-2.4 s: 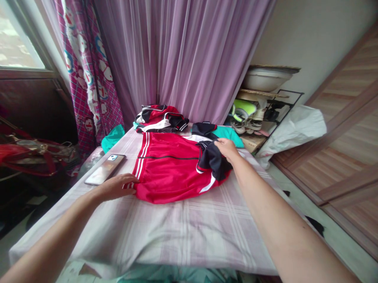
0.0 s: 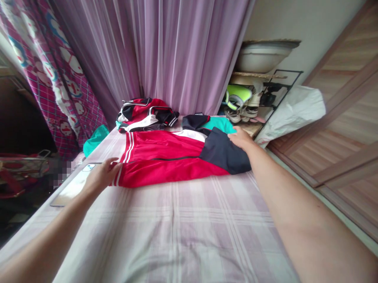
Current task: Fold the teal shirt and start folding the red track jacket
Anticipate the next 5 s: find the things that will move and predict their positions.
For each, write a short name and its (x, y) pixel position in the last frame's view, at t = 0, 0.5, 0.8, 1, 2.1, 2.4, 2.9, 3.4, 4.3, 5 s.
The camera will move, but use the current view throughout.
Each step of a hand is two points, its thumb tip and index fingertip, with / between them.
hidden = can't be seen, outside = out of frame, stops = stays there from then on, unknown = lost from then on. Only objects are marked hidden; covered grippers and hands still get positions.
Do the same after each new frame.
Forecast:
red, navy and white track jacket: (177, 159) (179, 160) (177, 165) (179, 166) (179, 165) (175, 164) (180, 163) (185, 165) stops
left hand: (120, 164)/(116, 162) (119, 169)/(109, 160) (114, 177)/(107, 167) (125, 175)/(121, 164) (151, 180)/(149, 169) (150, 180)/(149, 169) (169, 173)/(177, 163) (185, 156)/(183, 155) (152, 153)/(145, 148) (133, 161)/(128, 151)

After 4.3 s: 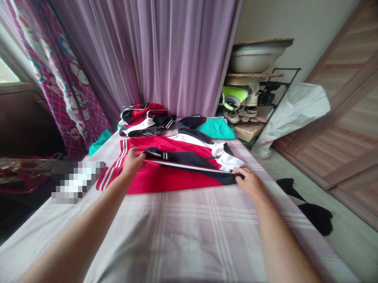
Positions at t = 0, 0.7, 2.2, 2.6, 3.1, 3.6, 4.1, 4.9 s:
left hand: (144, 154)/(140, 149) (128, 161)/(124, 152) (138, 175)/(138, 167) (138, 175)/(139, 167) (127, 168)/(131, 160) (119, 168)/(111, 175) (120, 169)/(110, 176) unknown
right hand: (236, 177)/(230, 174) (238, 175)/(232, 174) (174, 168)/(177, 160) (205, 167)/(207, 159) (212, 166)/(215, 158) (221, 152)/(233, 153) (219, 149)/(223, 151) (222, 153)/(228, 154)

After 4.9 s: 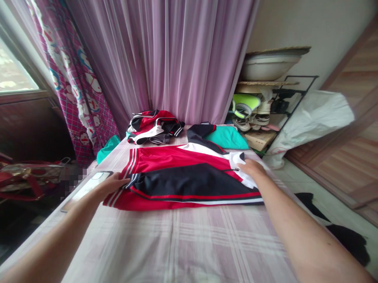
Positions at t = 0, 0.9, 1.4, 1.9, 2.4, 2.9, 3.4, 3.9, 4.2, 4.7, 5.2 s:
red, navy and white track jacket: (183, 175) (175, 185) (177, 184) (180, 182) (180, 182) (179, 186) (177, 183) (175, 183) (175, 182) (176, 183) (180, 184)
right hand: (236, 165)/(242, 165) (209, 143)/(207, 145) (205, 152)/(207, 143) (163, 196)/(163, 183) (217, 201)/(210, 191) (234, 199)/(230, 194) (236, 197)/(235, 193) (202, 210)/(198, 195) (204, 199)/(202, 186) (193, 192)/(193, 181) unknown

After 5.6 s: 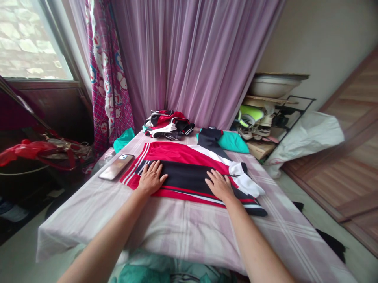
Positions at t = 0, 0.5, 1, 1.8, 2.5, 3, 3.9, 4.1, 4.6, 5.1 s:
right hand: (207, 179)/(207, 172) (211, 182)/(210, 175) (232, 184)/(227, 179) (241, 183)/(241, 181) (234, 183)/(232, 179) (250, 186)/(249, 183) (261, 193)/(255, 188) (260, 190)/(257, 187) (255, 180)/(253, 175) (242, 165)/(245, 166)

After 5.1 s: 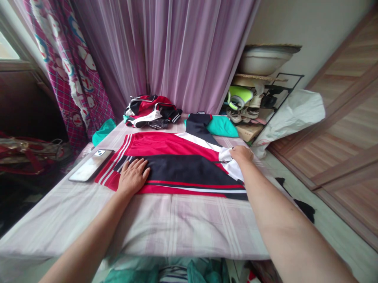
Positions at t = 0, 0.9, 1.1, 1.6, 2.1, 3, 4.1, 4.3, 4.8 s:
left hand: (148, 168)/(147, 162) (149, 168)/(148, 162) (152, 169)/(152, 162) (149, 176)/(148, 166) (143, 175)/(144, 167) (123, 175)/(129, 172) (145, 171)/(146, 164) stops
right hand: (230, 150)/(233, 151) (193, 179)/(192, 169) (202, 177)/(202, 168) (202, 177)/(202, 168) (209, 172)/(204, 169) (210, 185)/(203, 185) (170, 174)/(168, 164) (171, 171)/(173, 162) (201, 168)/(201, 161)

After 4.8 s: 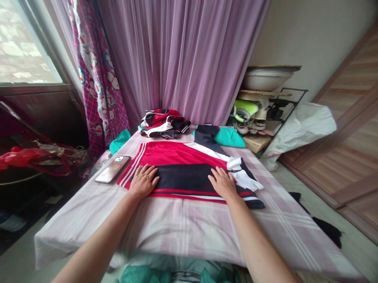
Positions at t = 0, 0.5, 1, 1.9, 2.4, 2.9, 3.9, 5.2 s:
left hand: (159, 176)/(159, 169) (159, 176)/(159, 169) (159, 176)/(159, 169) (158, 176)/(159, 169) (181, 183)/(180, 174) (167, 181)/(166, 172) (154, 176)/(154, 172) (162, 169)/(162, 170)
right hand: (210, 175)/(211, 169) (218, 179)/(217, 173) (210, 182)/(206, 177) (219, 178)/(216, 178) (215, 181)/(212, 181) (215, 181)/(212, 181) (215, 180)/(213, 180) (193, 159)/(191, 162)

